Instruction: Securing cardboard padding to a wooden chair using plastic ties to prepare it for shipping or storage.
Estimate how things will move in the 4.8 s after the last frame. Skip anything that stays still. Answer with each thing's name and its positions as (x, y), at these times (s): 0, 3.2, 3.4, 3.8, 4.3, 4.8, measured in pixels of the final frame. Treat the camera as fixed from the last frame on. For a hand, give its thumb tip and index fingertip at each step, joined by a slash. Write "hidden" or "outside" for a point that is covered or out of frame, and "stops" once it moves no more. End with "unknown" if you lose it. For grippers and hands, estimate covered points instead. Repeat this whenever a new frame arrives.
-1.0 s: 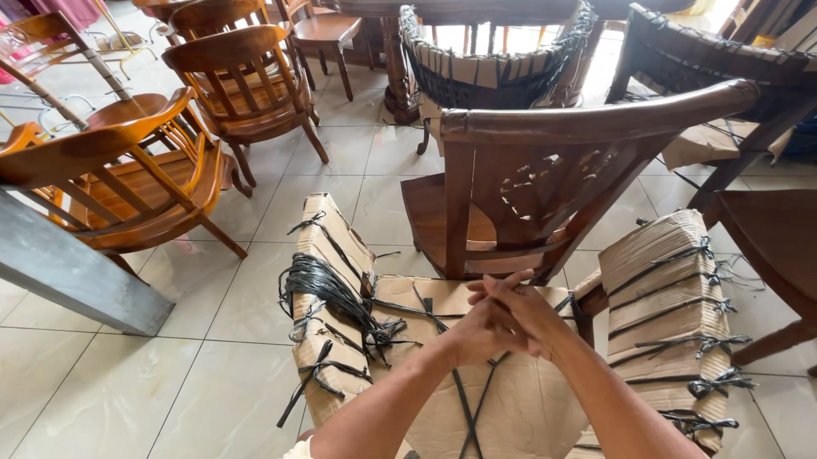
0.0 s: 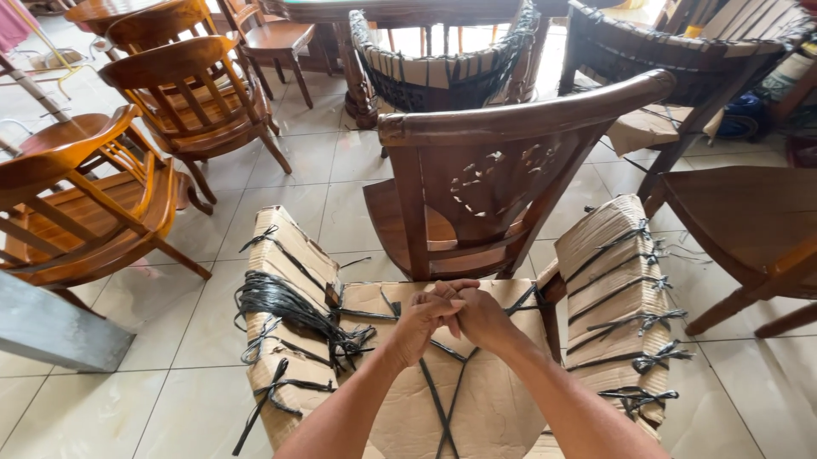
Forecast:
right hand: (441, 293)/(448, 322) (429, 305)/(436, 305) stops

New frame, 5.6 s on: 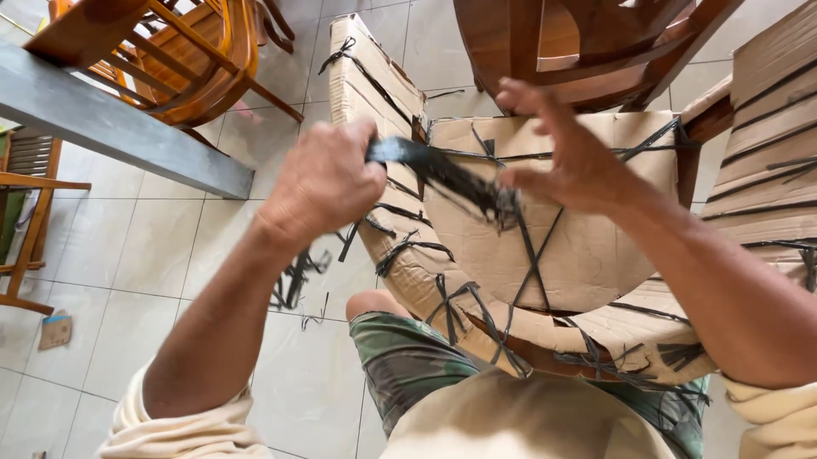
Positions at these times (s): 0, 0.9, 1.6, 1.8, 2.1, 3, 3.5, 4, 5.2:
bundle of black plastic ties: (398, 152) (372, 203) (378, 213) (374, 218) (371, 217) (373, 218) (376, 225) stops
black plastic tie: hidden hidden hidden hidden hidden (359, 186) (310, 192) (387, 129) (433, 119)
left hand: (359, 156)/(364, 159) (330, 237)/(326, 233) (335, 241)/(330, 227) (341, 242)/(335, 227) (344, 235)/(338, 221) (352, 222)/(347, 207) (259, 193)/(261, 202) (219, 189)/(234, 221) (250, 172)/(259, 162)
right hand: (497, 181)/(504, 91) (416, 205)/(407, 191) (418, 204)/(400, 192) (403, 224)/(400, 211) (399, 223)/(399, 213) (383, 203)/(366, 182) (400, 169)/(402, 191) (563, 24)/(552, 61) (613, 46)/(598, 61)

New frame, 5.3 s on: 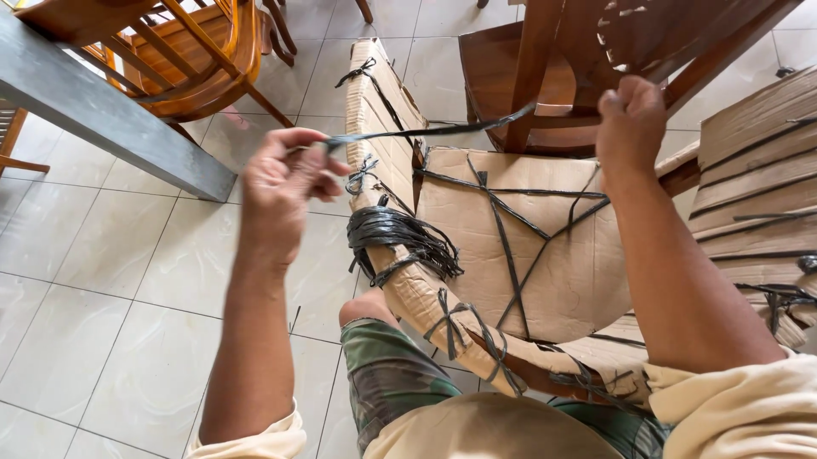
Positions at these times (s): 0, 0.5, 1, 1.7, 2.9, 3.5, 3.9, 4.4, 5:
black plastic tie: (466, 128) (449, 160) (429, 148) (426, 218) (412, 134) (379, 137) (369, 121) (358, 119) (359, 107)
left hand: (318, 145)/(327, 140) (409, 152)/(413, 153) (344, 140)/(347, 139) (406, 228)/(413, 230) (350, 88)/(358, 92) (377, 112)/(377, 120) (363, 98)/(361, 118) (355, 94)/(357, 115) (353, 111)/(353, 95)
right hand: (606, 93)/(609, 85) (474, 170)/(464, 183) (493, 160)/(488, 174) (425, 202)/(419, 204) (429, 100)/(432, 115) (356, 91)/(367, 88) (372, 107)/(377, 103) (361, 127)/(358, 109) (366, 110)/(363, 103)

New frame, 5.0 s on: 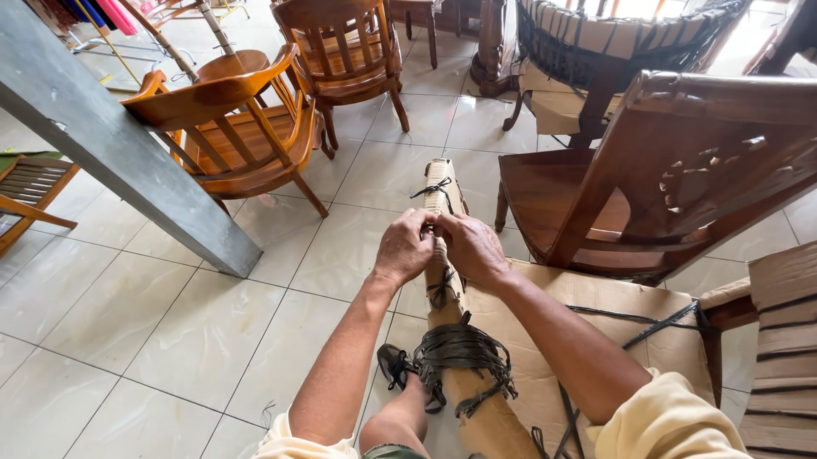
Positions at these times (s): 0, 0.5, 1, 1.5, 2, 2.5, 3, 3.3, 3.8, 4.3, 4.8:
black plastic tie: (434, 229) (427, 239) (429, 232) (436, 240) (448, 232) (439, 234) (428, 220) (429, 221) (433, 235) (449, 240) (422, 236)
left hand: (429, 232)/(429, 218) (432, 248)/(426, 246) (411, 240)/(413, 239) (409, 242)/(413, 248) (447, 237)/(446, 230) (438, 225)/(437, 227) (431, 218)/(428, 218) (424, 218)/(421, 214) (402, 220)/(401, 219) (435, 219)/(432, 220) (356, 223)/(356, 226)
right hand: (442, 233)/(439, 227) (434, 236)/(434, 239) (436, 232)/(438, 231) (460, 239)/(465, 253) (453, 221)/(454, 231) (444, 226)/(437, 225) (433, 227)/(434, 227) (436, 230)/(438, 205) (462, 217)/(459, 224) (455, 229)/(457, 239) (447, 228)/(448, 240)

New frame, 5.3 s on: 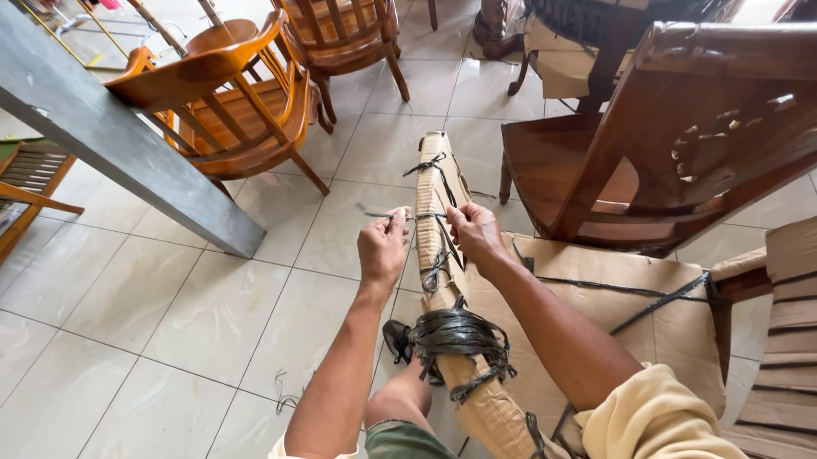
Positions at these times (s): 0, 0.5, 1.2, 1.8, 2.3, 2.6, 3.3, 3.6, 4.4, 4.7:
black plastic tie: hidden hidden hidden hidden hidden hidden hidden hidden (463, 287) (468, 243)
left hand: (404, 213)/(409, 211) (430, 210)/(434, 206) (420, 201)/(423, 212) (419, 214)/(416, 211) (411, 214)/(412, 207) (410, 218)/(409, 208) (409, 225)/(407, 224) (400, 243)/(399, 241) (440, 290)/(428, 259) (414, 273)/(421, 291)
right hand: (448, 209)/(448, 223) (438, 206)/(446, 210) (445, 222)/(443, 228) (439, 226)/(445, 227) (440, 212)/(434, 217) (421, 215)/(414, 205) (443, 214)/(441, 209) (460, 238)/(459, 235) (483, 285)/(487, 299) (529, 219)/(520, 224)

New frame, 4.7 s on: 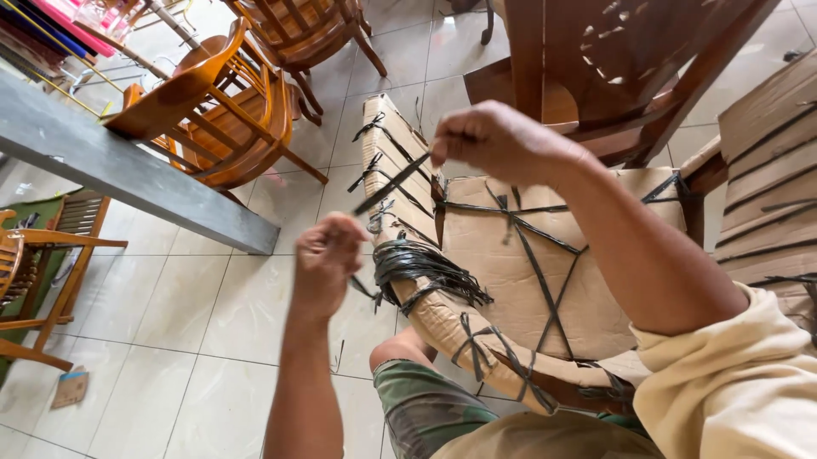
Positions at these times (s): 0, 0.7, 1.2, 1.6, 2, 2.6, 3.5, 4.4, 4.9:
black plastic tie: (389, 187) (432, 140) (450, 120) (451, 113) (453, 173) (518, 205) (456, 259) (448, 192) (422, 177)
left hand: (349, 224)/(362, 240) (282, 266)/(296, 282) (277, 253)/(290, 264) (260, 245)/(273, 256) (367, 210)/(372, 210) (341, 208)/(351, 215) (407, 257)/(413, 257) (386, 148)/(390, 152) (422, 180)/(426, 179)
right hand: (435, 152)/(434, 160) outside/(565, 36) outside/(626, 5) outside/(634, 8) (453, 108)/(451, 62) (469, 161)/(466, 174) (463, 250)/(463, 256) (451, 175)/(462, 185) (417, 165)/(424, 164)

